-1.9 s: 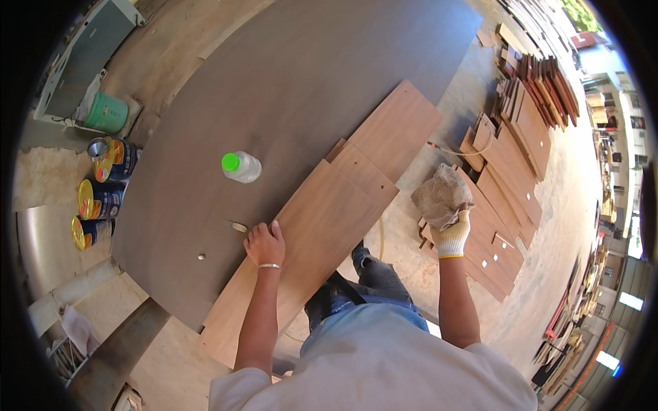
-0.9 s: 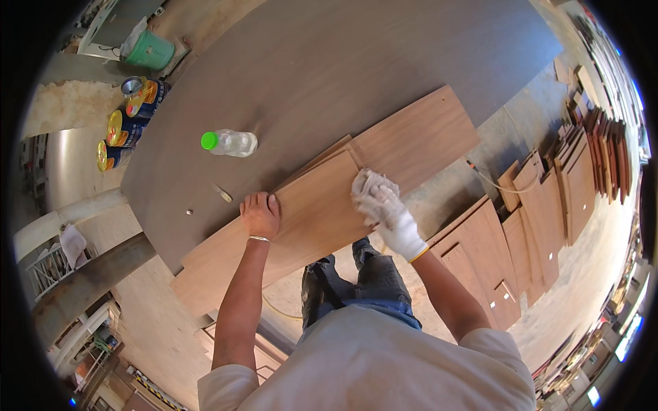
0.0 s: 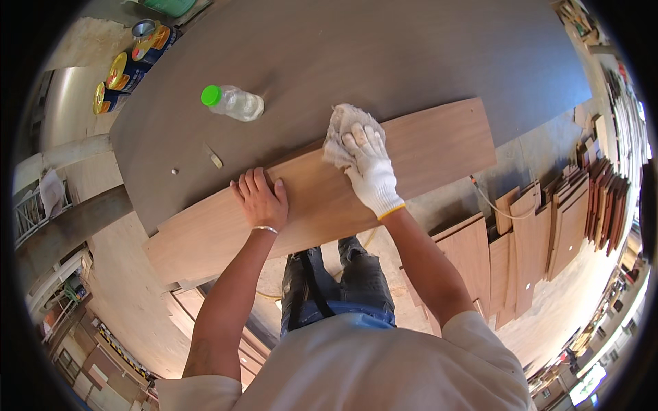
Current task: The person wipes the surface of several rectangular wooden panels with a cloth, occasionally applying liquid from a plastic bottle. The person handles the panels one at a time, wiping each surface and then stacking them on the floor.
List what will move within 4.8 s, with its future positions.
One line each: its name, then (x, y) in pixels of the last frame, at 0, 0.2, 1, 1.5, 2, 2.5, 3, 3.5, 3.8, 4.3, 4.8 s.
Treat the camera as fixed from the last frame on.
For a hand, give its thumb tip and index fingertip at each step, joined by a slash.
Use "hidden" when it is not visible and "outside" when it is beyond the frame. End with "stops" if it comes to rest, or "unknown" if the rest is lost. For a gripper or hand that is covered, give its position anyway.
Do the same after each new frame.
beige wiping cloth: (350, 132) (373, 208) (362, 168) (366, 191) (352, 140) (359, 142) (357, 136) (345, 145) (201, 220) (243, 196) (205, 220)
rectangular wooden panel: (276, 214) (273, 215) (277, 221) (280, 222) (277, 232) (243, 250) (223, 254) (209, 255) (213, 250) (201, 253) (238, 237)
left hand: (279, 181)/(260, 168) (277, 187)/(259, 175) (275, 182)/(257, 170) (273, 181)/(256, 169) (281, 180)/(261, 167) (292, 184)/(270, 169) (300, 188)/(280, 168) (253, 248)/(230, 231) (263, 248)/(243, 231) (261, 244)/(243, 229) (257, 249)/(235, 237)
right hand: (349, 167)/(347, 142) (370, 230)/(366, 208) (362, 199)/(359, 172) (369, 222)/(365, 196) (356, 170)/(352, 143) (366, 170)/(360, 141) (359, 157)/(346, 128) (355, 175)/(335, 145) (208, 238)/(198, 231) (262, 220)/(236, 209) (211, 238)/(202, 235)

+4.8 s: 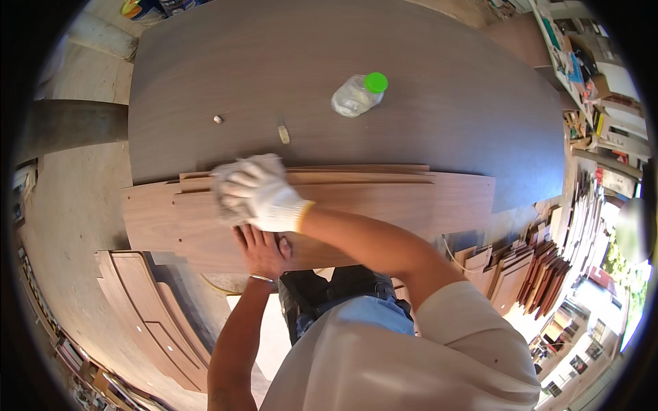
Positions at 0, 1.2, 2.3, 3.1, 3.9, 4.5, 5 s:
beige wiping cloth: (244, 186) (426, 175) (191, 180) (208, 242) (373, 229) (369, 225) (193, 245)
rectangular wooden panel: (308, 224) (307, 209) (279, 209) (294, 211) (286, 201) (293, 205) (300, 200)
left hand: (283, 239)/(264, 217) (213, 234)/(192, 232) (325, 230)/(319, 199) (328, 223)/(309, 190) (306, 219)/(294, 189) (283, 208)/(280, 181) (266, 166)/(262, 144)
right hand: (245, 210)/(232, 201) (419, 190)/(416, 167) (198, 202)/(190, 196) (227, 265)/(206, 259) (371, 256)/(364, 237) (350, 244)/(361, 225) (196, 274)/(188, 263)

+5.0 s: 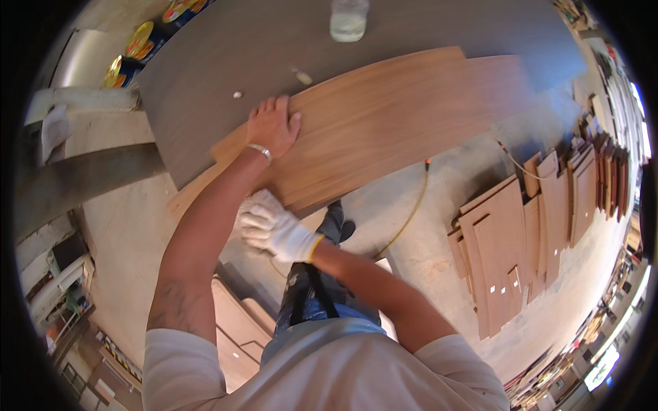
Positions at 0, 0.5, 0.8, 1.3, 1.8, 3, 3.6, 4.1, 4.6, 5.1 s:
beige wiping cloth: (252, 220) (289, 207) (258, 223) (411, 136) (460, 118) (471, 117) (471, 108) (459, 89) (383, 107) (463, 86)
rectangular wooden panel: (344, 132) (340, 134) (351, 121) (351, 124) (352, 125) (354, 127) (343, 129) (366, 117) (358, 115) (359, 121)
left hand: (297, 112)/(285, 97) (298, 113)/(286, 101) (288, 117)/(278, 99) (281, 124)/(273, 105) (276, 128)/(270, 107) (280, 132)/(274, 109) (268, 134)/(261, 113) (364, 120)/(358, 87) (337, 129)/(326, 88) (300, 134)/(278, 125)
right hand: (264, 251)/(252, 241) (298, 236)/(284, 228) (266, 243)/(257, 235) (386, 148)/(401, 126) (430, 125)/(448, 112) (453, 118)/(467, 106) (456, 116)/(467, 100) (452, 104)/(453, 86) (383, 136)/(373, 115) (466, 108)/(466, 88)

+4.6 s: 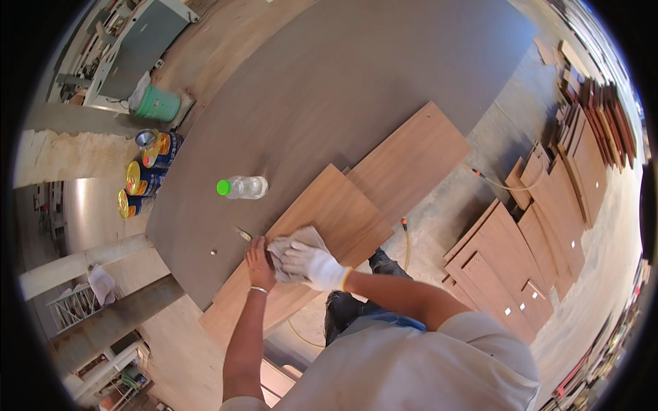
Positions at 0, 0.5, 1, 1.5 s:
beige wiping cloth: (295, 254) (369, 190) (352, 208) (280, 280)
rectangular wooden panel: (296, 245) (291, 258) (295, 305) (289, 341)
left hand: (284, 261)/(263, 237) (261, 271)/(248, 264) (287, 329)/(277, 329) (297, 366)/(293, 365)
right hand: (300, 276)/(287, 266) (378, 210)/(372, 190) (349, 213)/(338, 192) (276, 283)/(265, 268)

